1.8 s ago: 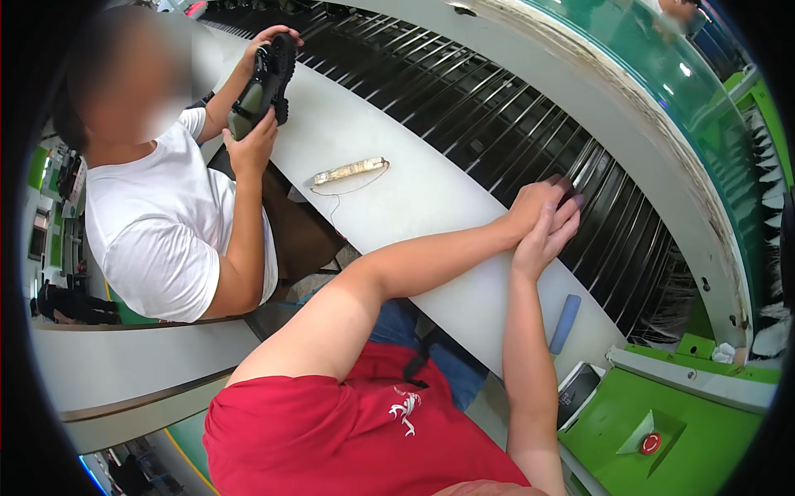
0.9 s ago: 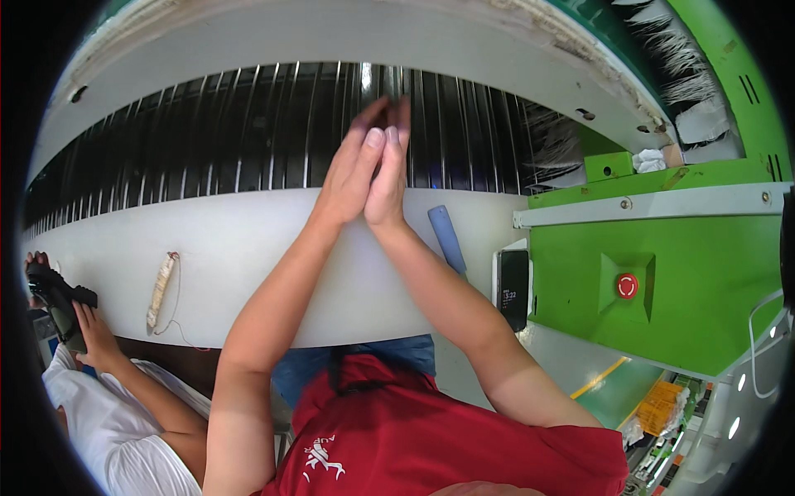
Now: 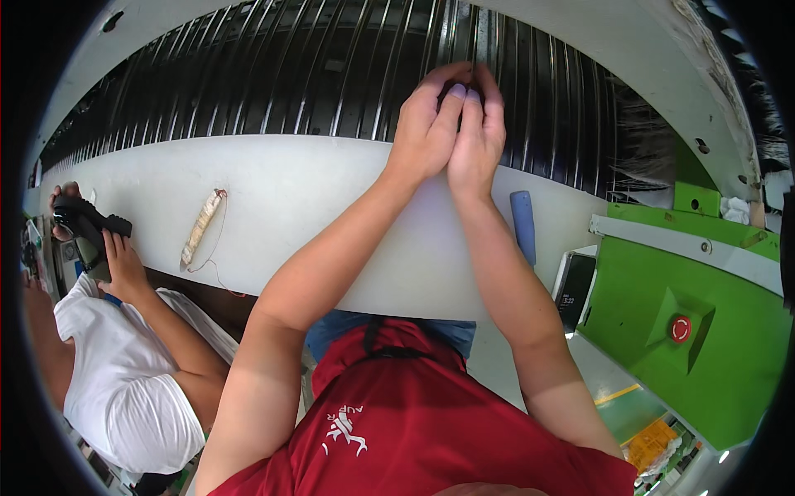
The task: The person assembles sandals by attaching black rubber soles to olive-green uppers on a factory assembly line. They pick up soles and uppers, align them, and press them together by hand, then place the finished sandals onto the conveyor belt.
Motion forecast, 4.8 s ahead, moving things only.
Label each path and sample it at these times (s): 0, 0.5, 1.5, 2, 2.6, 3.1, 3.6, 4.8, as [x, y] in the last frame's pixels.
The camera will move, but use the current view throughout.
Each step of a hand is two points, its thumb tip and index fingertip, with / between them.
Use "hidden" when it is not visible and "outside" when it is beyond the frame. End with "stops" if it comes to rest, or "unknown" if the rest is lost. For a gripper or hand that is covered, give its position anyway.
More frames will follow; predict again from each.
left hand: [457, 89]/[464, 68] [451, 93]/[461, 76] [457, 93]/[466, 84] [474, 96]/[468, 88] [402, 101]/[376, 87] [410, 99]/[387, 80] [391, 111]/[373, 106] [360, 105]/[348, 102]
right hand: [472, 95]/[480, 70] [467, 94]/[465, 78] [475, 93]/[466, 78] [481, 94]/[473, 72] [481, 86]/[481, 72] [481, 84]/[485, 71] [470, 95]/[467, 82] [731, 94]/[739, 105]

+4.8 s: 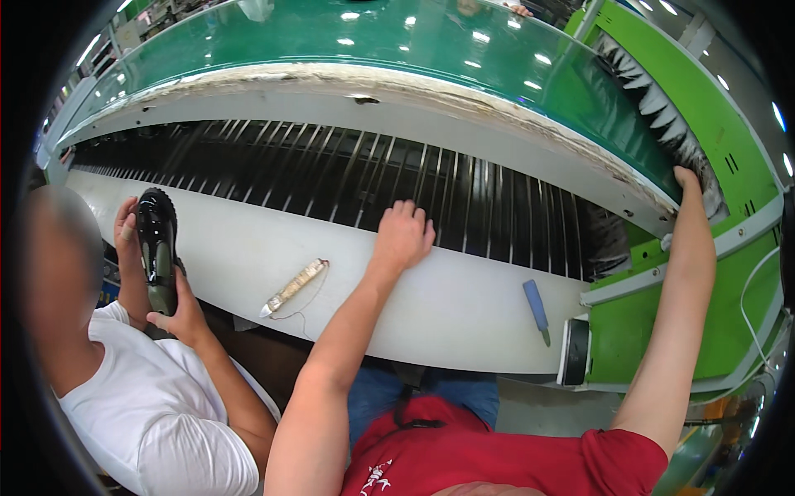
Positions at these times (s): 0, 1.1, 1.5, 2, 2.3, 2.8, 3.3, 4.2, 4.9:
black rubber sole: hidden [567, 102] [500, 257] [477, 319] [479, 311] [374, 323] [369, 327] stops
left hand: [429, 224]/[420, 221] [428, 221]/[422, 218] [485, 251]/[485, 223] [470, 344]/[464, 325] [455, 322]/[452, 307] [358, 283]/[341, 266] [354, 285]/[340, 268] stops
right hand: [673, 167]/[682, 172] [637, 125]/[651, 96] [501, 247]/[521, 197] [480, 342]/[497, 318] [474, 331]/[492, 302] [486, 341]/[494, 325] [485, 357]/[496, 336] stops

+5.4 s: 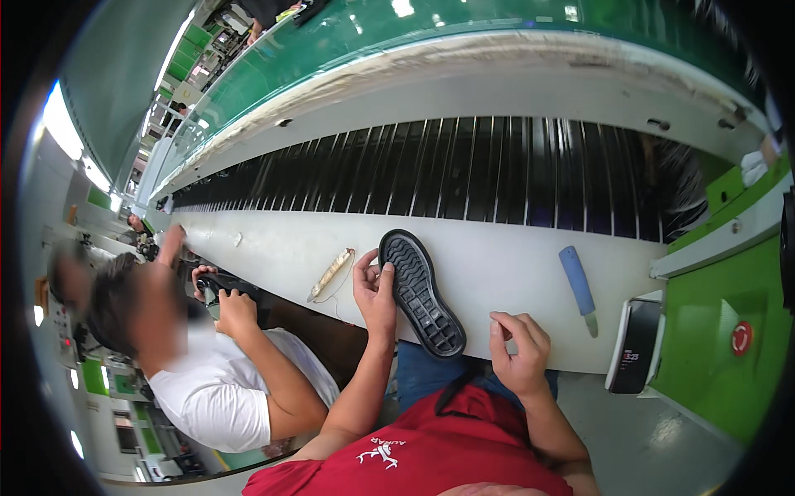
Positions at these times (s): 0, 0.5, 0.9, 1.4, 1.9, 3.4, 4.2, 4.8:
black rubber sole: [420, 293] [426, 266] [462, 286] [476, 352] [466, 356] [474, 270] [474, 267] [421, 267]
olive-green sandal upper: hidden hidden [630, 181] [630, 181] [630, 181] [635, 155] [540, 225] [501, 273]
left hand: [388, 265]/[376, 251] [381, 248]/[377, 232] [438, 287]/[418, 263] [452, 365]/[456, 348] [448, 338]/[439, 308] [454, 214]/[451, 209] [453, 215]/[447, 208] [371, 208]/[365, 187]
right hand: [496, 325]/[495, 316] [498, 312]/[498, 306] [496, 319]/[521, 267] [497, 372]/[504, 361] [501, 343]/[513, 318] [615, 174]/[648, 161] [559, 267]/[532, 240] [446, 286]/[441, 212]

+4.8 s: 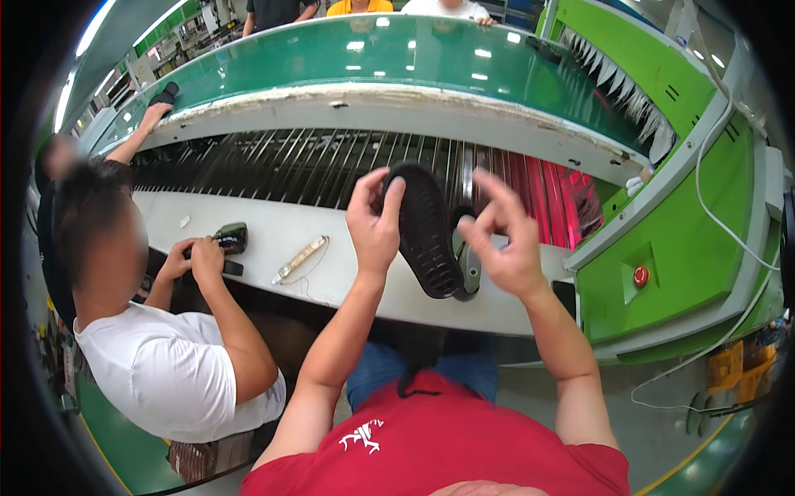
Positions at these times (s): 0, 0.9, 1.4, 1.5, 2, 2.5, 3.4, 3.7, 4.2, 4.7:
black rubber sole: [424, 231] [414, 234] [422, 242] [424, 242] [428, 246] [424, 237] [424, 319] [427, 299] [433, 328] [435, 294]
left hand: [398, 181]/[390, 169] [402, 174]/[393, 161] [417, 187]/[409, 175] [420, 191]/[412, 178] [425, 202]/[417, 188] [421, 209]/[414, 194] [414, 299]/[412, 282] [427, 302]/[415, 279] [432, 292]/[432, 270] [433, 247]/[429, 231]
right hand: [460, 229]/[470, 179] [432, 104]/[404, 68] [425, 83]/[350, 61] [429, 73]/[358, 49] [399, 76]/[439, 1] [422, 30]/[352, 61] [430, 297]/[434, 281] [431, 300]/[438, 281] [454, 289]/[446, 269] [449, 250]/[446, 234]

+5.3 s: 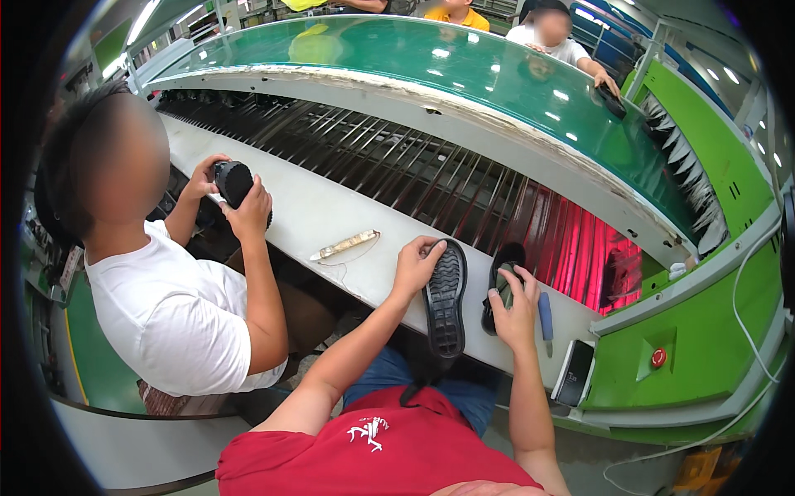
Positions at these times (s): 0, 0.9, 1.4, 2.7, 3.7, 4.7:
black rubber sole: [445, 298] [443, 300] [426, 245] [438, 298] [448, 314] [487, 325]
olive-green sandal upper: [503, 285] [503, 286] [511, 316] stops
left hand: [443, 244]/[440, 244] [440, 238]/[440, 235] [416, 156]/[412, 138] [435, 234]/[431, 224] [453, 328]/[456, 311] [505, 298]/[513, 272]
right hand: [492, 295]/[502, 272] [497, 294]/[503, 275] [446, 207]/[430, 151] [387, 181]/[372, 122] [470, 327]/[472, 315] [530, 299]/[520, 280]

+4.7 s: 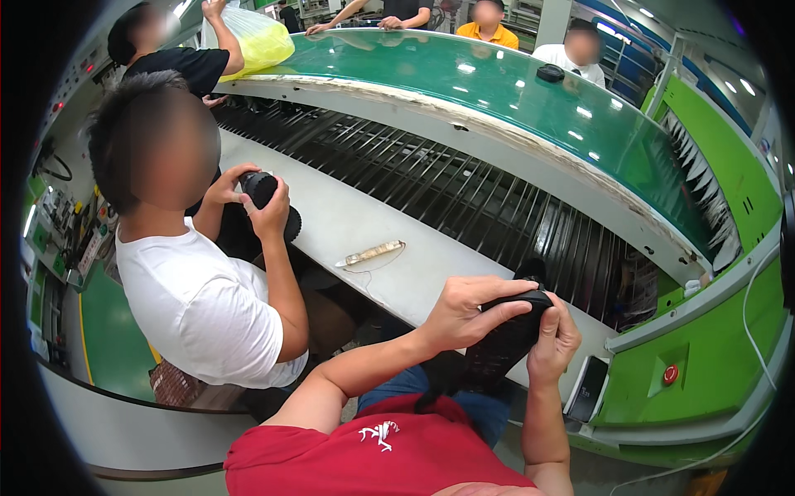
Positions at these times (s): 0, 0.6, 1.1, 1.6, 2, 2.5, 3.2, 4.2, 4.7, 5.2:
black rubber sole: [504, 335] [469, 314] [472, 316] [468, 306] [485, 281] [487, 289] [497, 336] [509, 321] [494, 309] [494, 307]
olive-green sandal upper: [530, 275] [521, 304] [522, 305] [518, 303] [525, 313] [524, 309] [517, 282] [517, 282] [528, 328] [526, 337]
left hand: [523, 308]/[531, 283] [474, 261]/[470, 261] [475, 264]/[469, 262] [464, 253]/[465, 255] [490, 241]/[489, 230] [490, 279]/[491, 259] [510, 321]/[523, 294] [531, 287]/[536, 269] [521, 265]/[521, 247] [520, 265]/[518, 244]
right hand: [547, 311]/[538, 293] [523, 308]/[539, 282] [530, 316]/[539, 280] [524, 316]/[530, 283] [525, 315]/[531, 285] [524, 313]/[533, 285] [523, 329]/[538, 306] [559, 286]/[561, 270] [536, 306]/[547, 284] [543, 312]/[562, 286]

